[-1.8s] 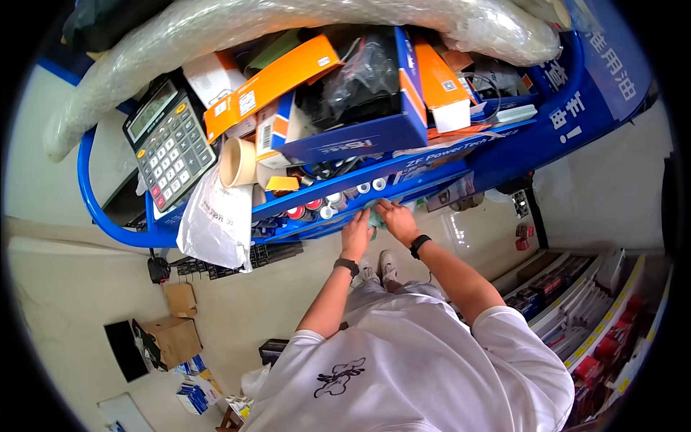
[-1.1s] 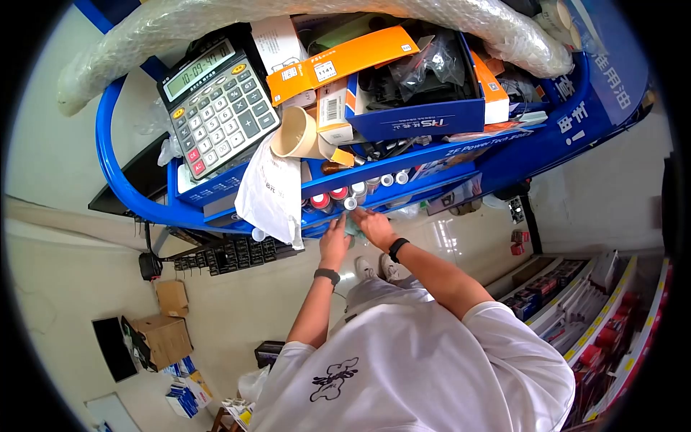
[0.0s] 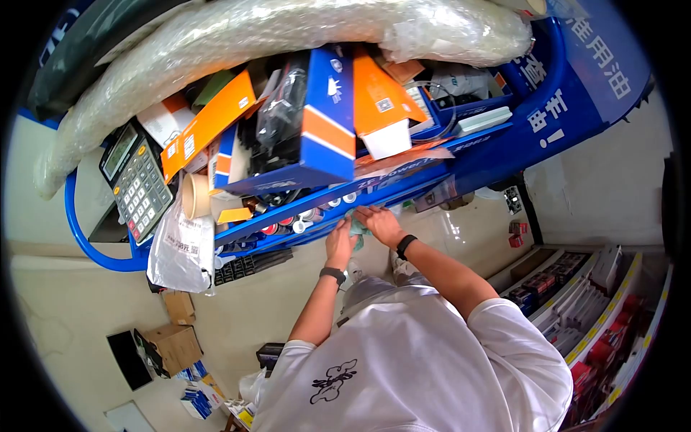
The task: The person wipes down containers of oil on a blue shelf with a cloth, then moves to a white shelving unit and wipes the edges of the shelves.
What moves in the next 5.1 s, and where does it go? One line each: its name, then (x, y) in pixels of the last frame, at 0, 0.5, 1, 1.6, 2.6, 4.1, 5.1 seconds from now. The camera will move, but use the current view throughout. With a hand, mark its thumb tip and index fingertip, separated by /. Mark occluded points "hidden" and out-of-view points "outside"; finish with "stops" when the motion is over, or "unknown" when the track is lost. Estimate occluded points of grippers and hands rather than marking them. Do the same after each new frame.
light green cleaning cloth: (356, 228) (392, 214) (433, 198) hidden hidden (318, 244) (289, 256)
left hand: (356, 231)/(348, 213) (389, 219)/(383, 201) (421, 203)/(423, 183) (426, 185)/(430, 169) (389, 199)/(393, 182) (306, 248)/(305, 231) (279, 262)/(274, 248)
right hand: (367, 221)/(358, 212) (403, 210)/(395, 201) (444, 193)/(442, 186) (440, 180)/(438, 169) (407, 192)/(405, 188) (328, 242)/(321, 230) (293, 250)/(289, 245)

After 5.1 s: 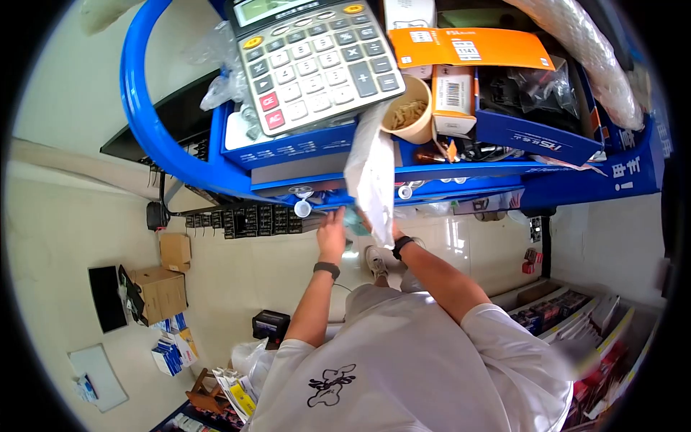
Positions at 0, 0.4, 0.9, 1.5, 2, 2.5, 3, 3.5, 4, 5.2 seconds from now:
light green cleaning cloth: (354, 222) (394, 217) (441, 205) (455, 198) (490, 195) (506, 204) (535, 210) (567, 210) (585, 191) (583, 180)
left hand: (339, 227)/(339, 210) (382, 220)/(383, 200) (427, 214)/(434, 195) (440, 203)/(449, 182) (475, 195)/(485, 182) (489, 205)/(502, 188) (519, 213)/(540, 198) (553, 214)/(573, 193) (576, 197)/(594, 176) (572, 185)/(592, 176)
right hand: (361, 217)/(358, 211) (406, 211)/(403, 203) (453, 208)/(452, 196) (468, 196)/(465, 182) (499, 194)/(498, 181) (517, 202)/(518, 185) (544, 214)/(548, 198) (572, 215)/(581, 199) (575, 197)/(595, 180) (579, 194)/(597, 177)

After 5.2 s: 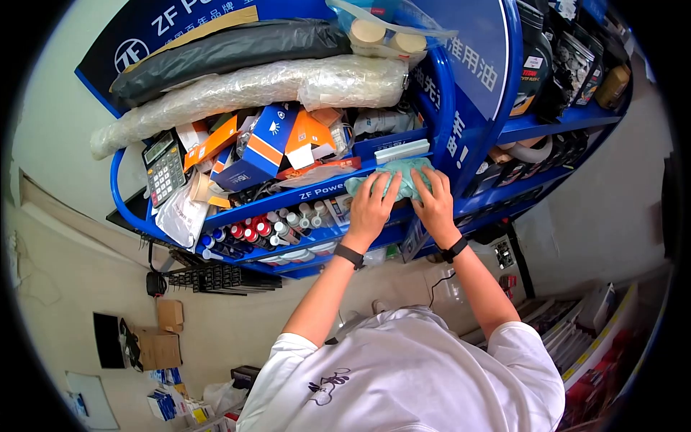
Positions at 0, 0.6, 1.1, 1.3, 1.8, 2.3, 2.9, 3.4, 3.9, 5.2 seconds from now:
light green cleaning cloth: (398, 179) (385, 184) (340, 195) (315, 202) (266, 216) (239, 227) (241, 228) (276, 215) (338, 196) (435, 185)
left hand: (385, 191)/(398, 171) (370, 195)/(383, 177) (327, 207)/(334, 189) (306, 214)/(311, 197) (262, 230)/(261, 211) (238, 238)/(230, 223) (238, 238)/(230, 222) (272, 228)/(267, 210) (323, 215)/(330, 193) (418, 194)/(430, 172)
right hand: (417, 196)/(413, 168) (403, 202)/(396, 175) (361, 215)/(347, 187) (340, 219)/(322, 193) (290, 229)/(269, 210) (257, 238)/(236, 222) (261, 241)/(236, 222) (298, 228)/(276, 208) (359, 209)/(341, 190) (441, 210)/(443, 188)

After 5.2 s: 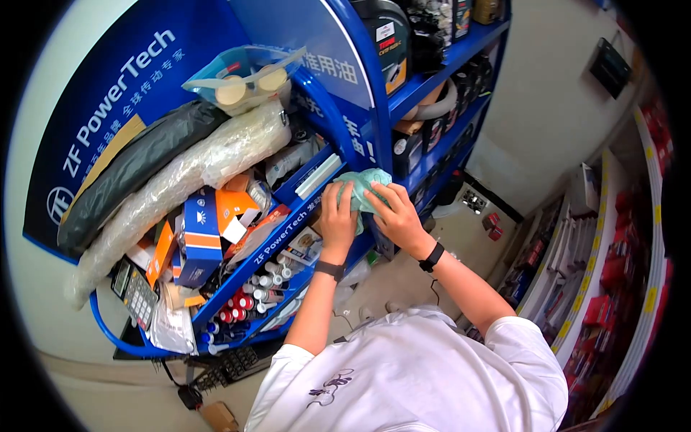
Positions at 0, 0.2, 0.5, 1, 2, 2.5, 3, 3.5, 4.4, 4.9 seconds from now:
light green cleaning cloth: (362, 189) (366, 192) (376, 185) (377, 179) (381, 194) (383, 214) (385, 217) (382, 207) (381, 218) (383, 228)
left hand: (353, 204)/(351, 180) (356, 204)/(353, 183) (366, 196)/(364, 175) (360, 186)/(367, 163) (376, 204)/(385, 192) (373, 222)/(386, 210) (376, 228)/(385, 214) (369, 215)/(382, 201) (369, 225)/(380, 210) (373, 234)/(382, 219)
right hand: (379, 207)/(368, 188) (378, 215)/(367, 195) (389, 209)/(380, 185) (391, 197)/(384, 171) (391, 211)/(387, 185) (393, 231)/(388, 206) (394, 231)/(386, 212) (390, 226)/(386, 200) (385, 233)/(385, 212) (389, 240)/(387, 222)

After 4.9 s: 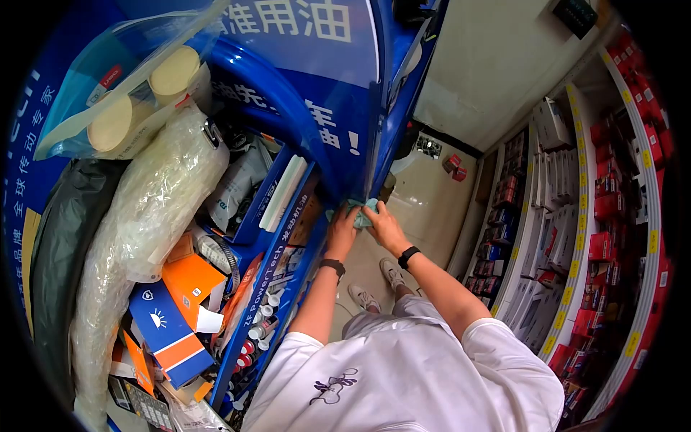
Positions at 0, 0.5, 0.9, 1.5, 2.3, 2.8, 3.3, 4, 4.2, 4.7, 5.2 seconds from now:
light green cleaning cloth: (361, 213) (395, 195) (390, 155) (382, 157) (381, 155) (392, 144) (404, 128) (407, 126) (400, 140) (380, 164) (384, 167)
left hand: (351, 223)/(357, 203) (392, 225)/(400, 202) (394, 186)/(397, 161) (382, 175)/(383, 153) (385, 173)/(378, 154) (390, 155)/(386, 137) (399, 141)/(393, 117) (398, 131)/(396, 112) (392, 148)/(389, 126) (384, 181)/(374, 157) (387, 180)/(376, 155)
right hand: (371, 225)/(365, 207) (406, 208)/(400, 186) (407, 165)/(396, 146) (397, 156)/(385, 149) (394, 160)/(383, 152) (402, 144)/(390, 137) (413, 122)/(400, 114) (408, 116)/(399, 111) (401, 131)/(391, 125) (389, 160)/(378, 153) (398, 158)/(379, 153)

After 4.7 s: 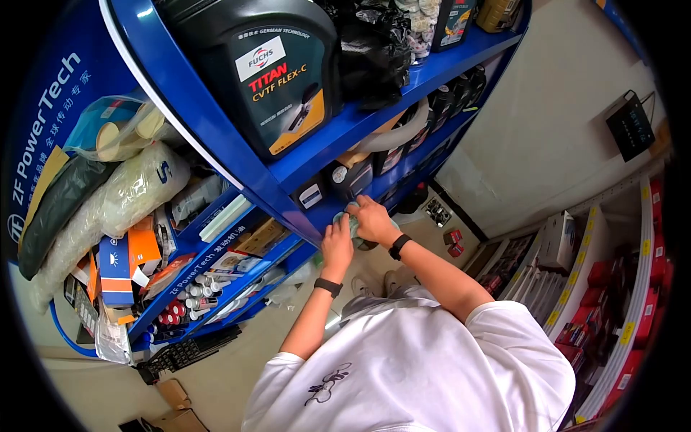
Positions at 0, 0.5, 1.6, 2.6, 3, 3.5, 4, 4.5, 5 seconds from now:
light green cleaning cloth: (348, 219) (351, 224) (408, 181) (379, 194) (372, 198) (366, 203) (366, 203) (357, 205) (369, 192)
left hand: (346, 236)/(345, 212) (349, 236)/(347, 211) (400, 188)/(394, 164) (371, 216)/(374, 197) (359, 214)/(356, 201) (380, 211)/(352, 198) (370, 213)/(355, 195) (367, 217)/(355, 197) (377, 207)/(368, 188)
right hand: (359, 219)/(351, 209) (368, 220)/(352, 209) (415, 179)/(407, 159) (381, 184)/(380, 175) (381, 185)/(379, 174) (370, 193)/(373, 185) (382, 204)/(371, 186) (375, 200)/(364, 188) (386, 189)/(376, 179)

